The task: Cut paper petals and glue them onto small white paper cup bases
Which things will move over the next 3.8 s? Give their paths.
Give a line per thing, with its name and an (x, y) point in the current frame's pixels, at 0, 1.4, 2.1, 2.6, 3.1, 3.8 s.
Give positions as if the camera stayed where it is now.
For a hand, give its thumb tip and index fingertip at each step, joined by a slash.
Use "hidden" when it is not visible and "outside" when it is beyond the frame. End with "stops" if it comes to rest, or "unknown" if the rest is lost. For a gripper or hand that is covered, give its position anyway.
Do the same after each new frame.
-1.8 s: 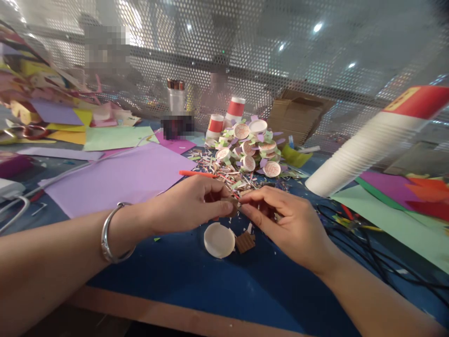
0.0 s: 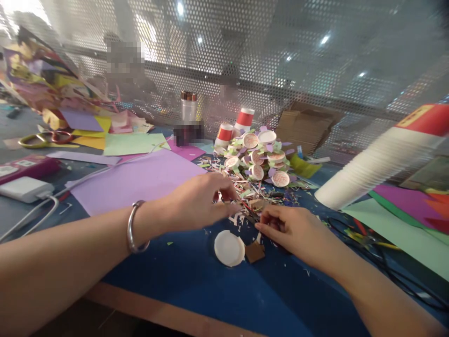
purple paper strip: (84, 157) (84, 157) (84, 157) (84, 146) (118, 188) (190, 278)
left hand: (235, 210)/(234, 205) (209, 176)/(215, 177) (118, 166)/(117, 157) (133, 145)/(112, 142) (227, 221)/(230, 222) (281, 317)/(275, 321)
right hand: (258, 225)/(266, 232) (264, 210)/(278, 227) (259, 211)/(268, 225) (262, 210)/(272, 228) (266, 216)/(265, 229) (314, 326)/(289, 320)

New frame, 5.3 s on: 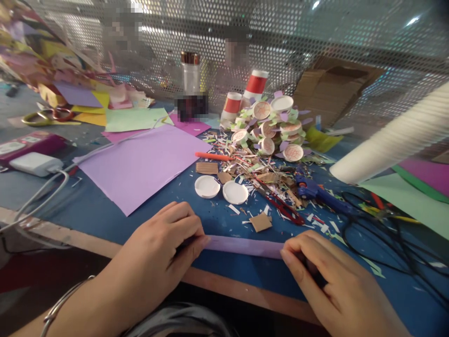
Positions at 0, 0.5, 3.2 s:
left hand: (202, 232)/(199, 250) (202, 227)/(198, 245) (209, 263)/(237, 252)
right hand: (288, 251)/(287, 261) (287, 241)/(287, 258) unknown

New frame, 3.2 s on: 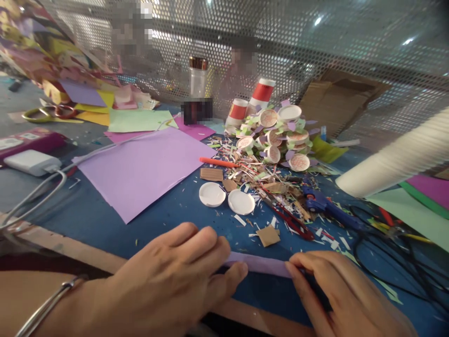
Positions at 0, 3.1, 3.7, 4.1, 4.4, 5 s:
purple paper strip: (254, 264) (247, 262) (258, 251) (258, 240) (242, 233) (237, 241)
left hand: (214, 281)/(244, 269) (188, 288)/(212, 256) (246, 264)/(240, 261) (268, 255)/(259, 260) (273, 234)/(261, 233) (279, 236)/(251, 233)

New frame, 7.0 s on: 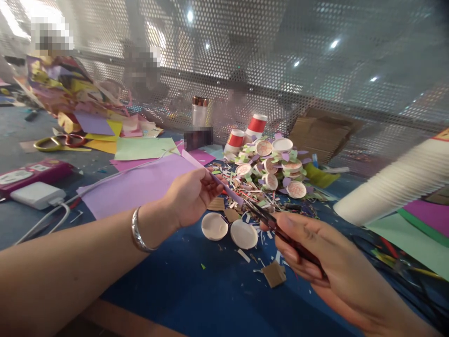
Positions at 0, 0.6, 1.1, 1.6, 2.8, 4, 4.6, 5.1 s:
purple paper strip: (213, 177) (213, 178) (220, 182) (223, 182) (227, 187) (231, 188) (236, 187) (237, 189)
dark red scissors: (282, 233) (286, 237) (285, 235) (288, 236) (298, 241) (300, 243) stops
left hand: (212, 181)/(213, 171) (214, 182)/(214, 173) (221, 188)/(221, 177) (248, 199)/(245, 190) (256, 206)/(248, 195) (260, 211)/(244, 189) (260, 204)/(255, 195) (261, 207)/(251, 193)
right hand: (276, 214)/(273, 242) (279, 220)/(272, 244) (278, 221)/(275, 247) (279, 219)/(278, 245) (281, 221)/(279, 247) (288, 223)/(281, 249) (287, 219)/(279, 245) (285, 219)/(278, 246)

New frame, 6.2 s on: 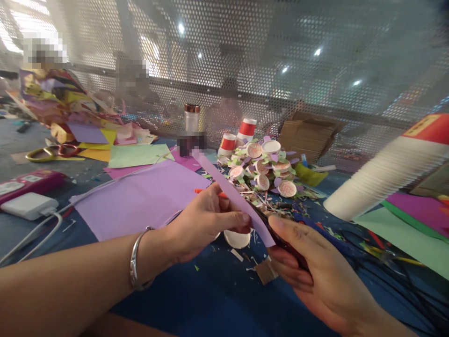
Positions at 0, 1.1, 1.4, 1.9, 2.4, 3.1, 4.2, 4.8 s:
purple paper strip: (235, 196) (237, 196) (244, 209) (247, 219) (249, 218) (257, 226) (252, 221) (256, 228)
left hand: (260, 216)/(248, 204) (246, 206)/(246, 209) (251, 217)/(252, 220) (258, 231)/(256, 229) (259, 233)/(260, 231) (247, 212)/(244, 213) (249, 211)/(245, 212) (251, 215)/(245, 216)
right hand: (267, 217)/(279, 248) (269, 217)/(281, 247) (268, 218)/(279, 251) (265, 224)/(276, 258) (267, 221)/(279, 257) (268, 222)/(274, 252) stops

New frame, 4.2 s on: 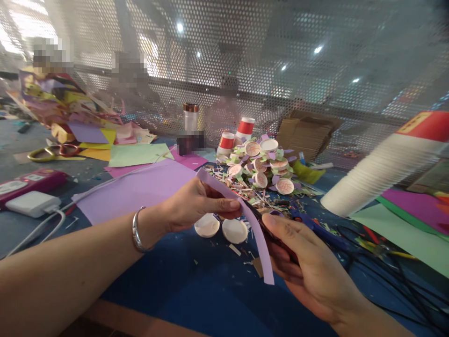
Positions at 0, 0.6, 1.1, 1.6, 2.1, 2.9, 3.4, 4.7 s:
purple paper strip: (249, 216) (252, 223) (256, 221) (260, 234) (264, 240) (264, 260) (250, 217) (277, 249)
dark red scissors: (270, 234) (272, 238) (275, 236) (272, 241) (274, 243) (274, 228) (277, 227) (281, 236)
left hand: (246, 207)/(242, 208) (247, 210)/(242, 211) (244, 205)/(244, 207) (248, 213)/(248, 216) (248, 215)/(248, 218) (265, 247)/(259, 246) (232, 190)/(235, 196) (256, 215)/(259, 227)
right hand: (261, 215)/(276, 246) (262, 218)/(273, 245) (264, 216)/(268, 239) (264, 217)/(274, 248) (262, 220)/(270, 250) (268, 209)/(267, 237) (277, 211)/(267, 238) (271, 214)/(273, 243)

